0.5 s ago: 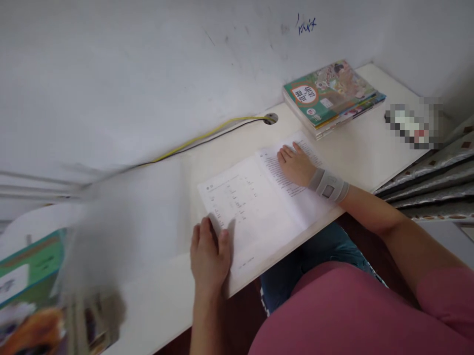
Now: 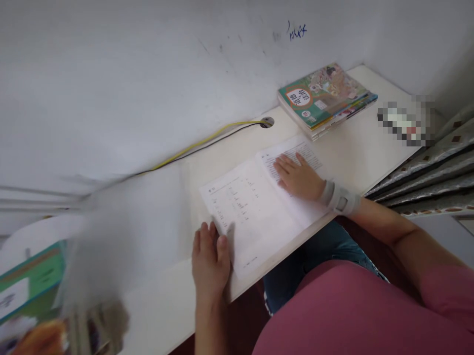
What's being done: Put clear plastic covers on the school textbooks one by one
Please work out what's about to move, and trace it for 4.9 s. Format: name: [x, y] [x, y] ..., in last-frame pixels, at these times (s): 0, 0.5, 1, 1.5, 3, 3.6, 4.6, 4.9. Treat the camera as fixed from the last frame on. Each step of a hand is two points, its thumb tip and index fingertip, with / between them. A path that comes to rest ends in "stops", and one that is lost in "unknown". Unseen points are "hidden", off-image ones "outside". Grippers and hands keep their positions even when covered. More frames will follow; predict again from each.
physics textbook: [268, 204] [274, 202] [280, 196] [284, 189] [300, 182] [294, 179] [283, 185] [283, 186]
right hand: [281, 180]/[275, 166] [285, 219]/[279, 204] [311, 164]/[286, 166] [328, 168]/[320, 148] [308, 189]/[295, 166] [265, 213]/[256, 196] [260, 227]/[251, 213] [263, 224]/[253, 209]

